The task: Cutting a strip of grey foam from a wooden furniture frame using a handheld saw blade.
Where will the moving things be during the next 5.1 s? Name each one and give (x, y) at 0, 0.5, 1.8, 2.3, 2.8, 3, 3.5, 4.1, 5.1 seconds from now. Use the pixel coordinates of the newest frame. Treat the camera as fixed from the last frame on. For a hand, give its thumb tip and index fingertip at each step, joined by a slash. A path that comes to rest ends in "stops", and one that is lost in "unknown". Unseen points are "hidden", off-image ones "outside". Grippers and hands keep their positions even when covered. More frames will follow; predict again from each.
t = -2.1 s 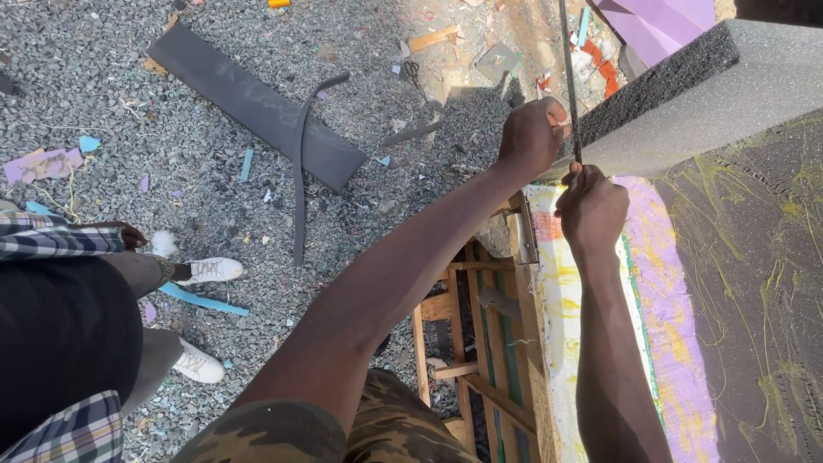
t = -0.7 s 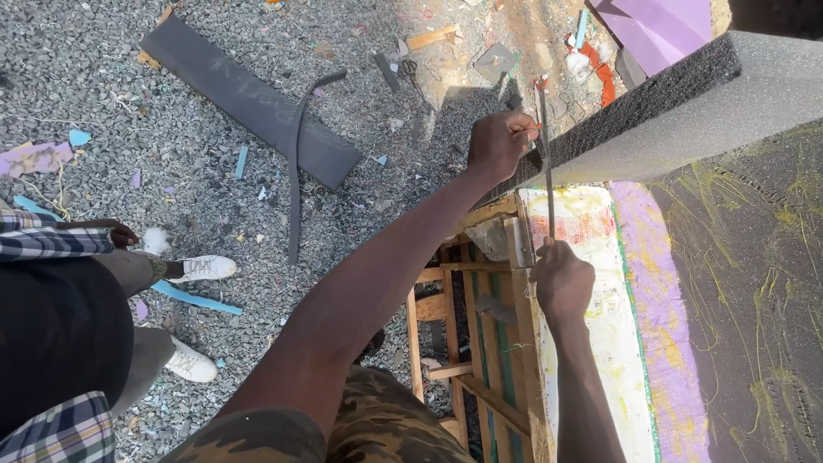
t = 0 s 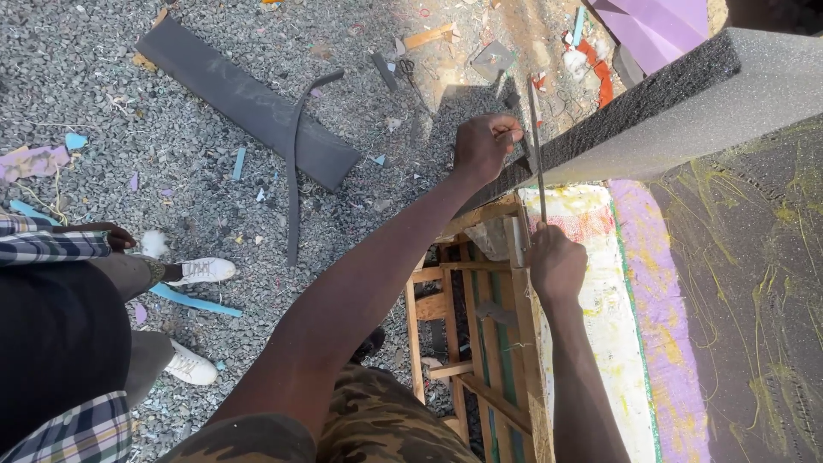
hacksaw blade: (538, 167) (533, 209) (526, 213) (527, 227) (525, 231) (517, 198) (498, 240) (519, 218) (553, 273)
short grey foam strip: (525, 152) (515, 151) (496, 156) (494, 157) (489, 157) (489, 156) (389, 124) (249, 112) (249, 112)
left hand: (516, 132)/(519, 130) (502, 131)/(505, 129) (476, 132)/(479, 129) (469, 130)/(471, 127) (466, 128)/(470, 125) (468, 129)/(471, 127) (419, 130)/(418, 103) (447, 206)/(441, 187) (479, 201)/(474, 183)
right hand: (540, 230)/(537, 251) (526, 288)/(537, 289) (530, 295)/(540, 297) (529, 317)/(545, 311) (532, 315)/(541, 311) (525, 284)/(533, 277) (507, 325)/(508, 300) (523, 281)/(527, 297) (452, 307)/(442, 312)

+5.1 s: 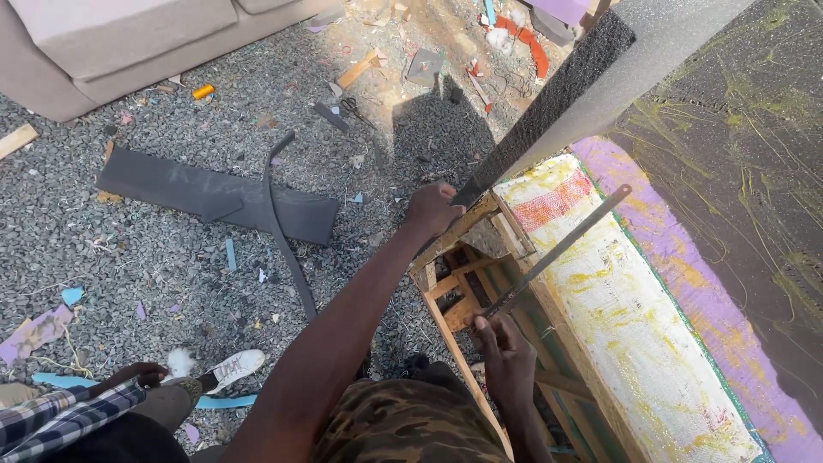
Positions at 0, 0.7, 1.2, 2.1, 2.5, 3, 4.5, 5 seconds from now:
hacksaw blade: (556, 253) (540, 257) (542, 254) (536, 238) (508, 226) (523, 218) (473, 156) (493, 201)
left hand: (464, 208)/(453, 194) (508, 168)/(494, 132) (495, 168)/(488, 135) (490, 168)/(482, 136) (488, 169)/(489, 141) (470, 153)/(455, 122) (507, 106)/(515, 134) (545, 127)/(555, 119)
right hand: (478, 320)/(471, 327) (495, 309)/(486, 329) (504, 306)/(500, 296) (505, 276)/(489, 282) (458, 232)/(457, 241) (478, 203)/(478, 204) (465, 126)/(471, 129) (486, 159)/(489, 157)

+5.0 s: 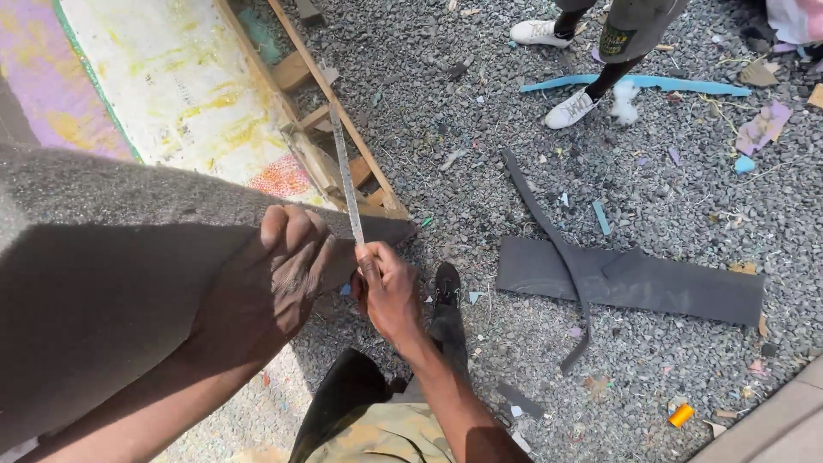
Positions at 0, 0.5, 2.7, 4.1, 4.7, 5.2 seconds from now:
hacksaw blade: (350, 193) (342, 189) (174, 398) (161, 436) outside outside
large notched grey foam panel: (141, 277) (101, 248) (130, 273) hidden (222, 217) (225, 211)
left hand: (286, 234)/(268, 252) (338, 235)/(329, 231) (122, 208)/(130, 242) unknown
right hand: (360, 256)/(354, 264) (347, 282)/(335, 284) (173, 416)/(160, 422) (165, 461)/outside outside outside

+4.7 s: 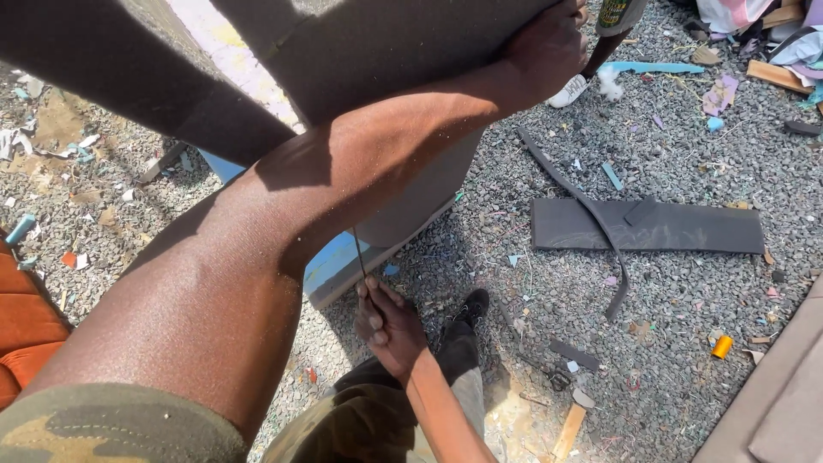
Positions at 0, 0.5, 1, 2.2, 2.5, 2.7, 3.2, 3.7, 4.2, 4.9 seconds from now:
hacksaw blade: (359, 251) (351, 252) (371, 201) (537, 189) (546, 186) (499, 170) (497, 83) (482, 94) (462, 114) (461, 97)
large notched grey foam panel: (392, 51) (395, 45) (624, 94) (586, 273) stops
left hand: (567, 56)/(570, 55) (575, 57)/(577, 58) (785, 190)/(763, 195) (381, 167)/(397, 192) (407, 169)/(410, 201) (434, 159)/(424, 173) (410, 143)/(397, 152) stops
right hand: (368, 285)/(360, 292) (364, 270)/(354, 281) (414, 302)/(421, 329) (543, 224)/(531, 241) (530, 212)/(518, 216) (485, 193)/(472, 199) (482, 110)/(465, 116) (471, 116)/(453, 128) (453, 140)/(438, 151) (456, 120)/(443, 135)

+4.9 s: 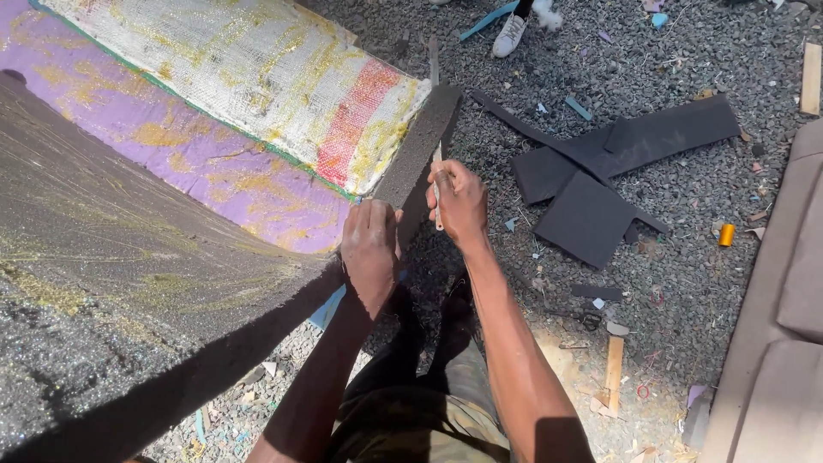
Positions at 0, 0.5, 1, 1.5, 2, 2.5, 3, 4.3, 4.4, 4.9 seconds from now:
hacksaw blade: (437, 144) (427, 208) (418, 231) (408, 245) (401, 239) (394, 262) (387, 303) (365, 335) (367, 320) (364, 348)
long thin grey foam slice: hidden (447, 146) (447, 146) (447, 146) (447, 146) (447, 146) (447, 146) (475, 212) (481, 212) (475, 230)
left hand: (402, 211)/(391, 228) (400, 212)/(390, 229) (416, 309)/(401, 314) (365, 312)/(360, 314) (355, 302)/(352, 298) (339, 289)/(328, 302) (333, 282)/(323, 278) (404, 199)/(397, 212) (407, 202)/(400, 213) (417, 228)/(410, 240)
right hand: (441, 168)/(431, 186) (427, 227)/(420, 247) (420, 260)/(413, 275) (411, 278)/(404, 297) (404, 272)/(398, 291) (401, 294)/(399, 314) (396, 340)/(396, 366) (375, 360)/(362, 376) (378, 338)/(364, 353) (374, 361)/(369, 376)

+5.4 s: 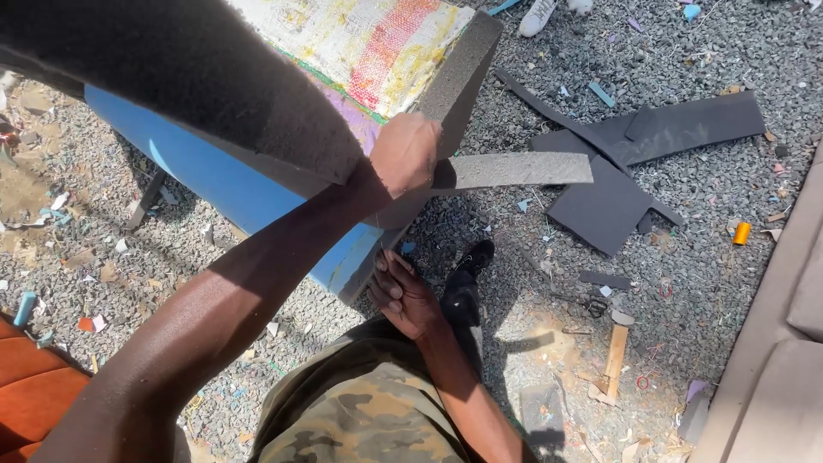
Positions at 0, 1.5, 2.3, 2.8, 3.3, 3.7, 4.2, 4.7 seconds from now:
hacksaw blade: (383, 250) outside outside outside (499, 23) (471, 93) (459, 107) (455, 98)
left hand: (456, 185)/(448, 174) (440, 123)/(422, 131) (420, 125)/(419, 129) (458, 110)/(439, 101) (476, 99)/(445, 97) (412, 236)/(391, 236) (347, 248)/(331, 249) (360, 258)/(346, 256)
right hand: (390, 259)/(383, 273) (455, 49)/(457, 70) (439, 48)/(445, 66) (524, 49)/(515, 66) (502, 60)/(489, 83) (465, 124)/(452, 137) (448, 140)/(435, 147) (446, 136)/(432, 148)

